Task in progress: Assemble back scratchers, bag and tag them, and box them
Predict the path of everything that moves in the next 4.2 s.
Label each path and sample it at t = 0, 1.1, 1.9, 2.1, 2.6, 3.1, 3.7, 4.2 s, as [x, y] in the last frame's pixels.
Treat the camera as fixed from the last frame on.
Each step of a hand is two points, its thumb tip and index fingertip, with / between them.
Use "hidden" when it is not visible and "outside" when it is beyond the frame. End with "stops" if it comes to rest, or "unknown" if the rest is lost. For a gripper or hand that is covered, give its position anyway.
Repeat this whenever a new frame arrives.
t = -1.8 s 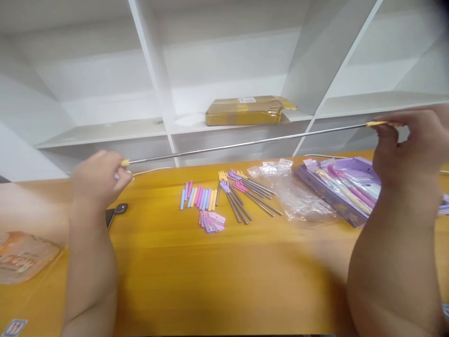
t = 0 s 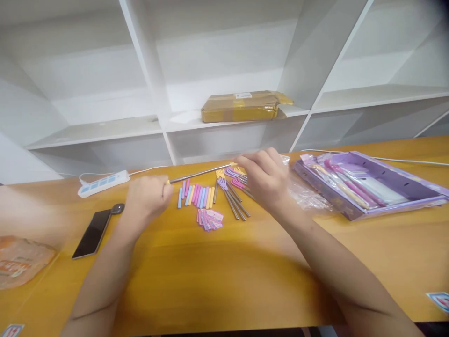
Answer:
yellow telescopic back scratcher: [202, 173] [198, 187] [203, 185] [203, 183] [203, 184] [206, 170] [234, 146] [240, 143]
left hand: [163, 186]/[158, 196] [174, 191]/[168, 201] [185, 192]/[182, 195] [185, 190]/[183, 193] [186, 191]/[183, 194] [166, 181]/[165, 188] [127, 168]/[125, 176] [128, 170]/[125, 177]
right hand: [251, 160]/[236, 161] [225, 182]/[225, 191] [223, 180]/[224, 186] [224, 179]/[223, 182] [228, 178]/[223, 182] [249, 159]/[241, 163] [329, 128]/[321, 129] [341, 128]/[333, 120]

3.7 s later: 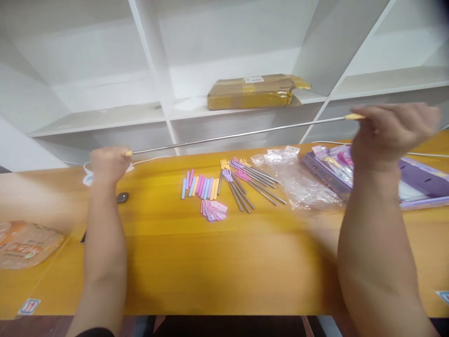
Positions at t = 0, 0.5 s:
right hand: [350, 114]/[340, 117] [365, 115]/[357, 105]

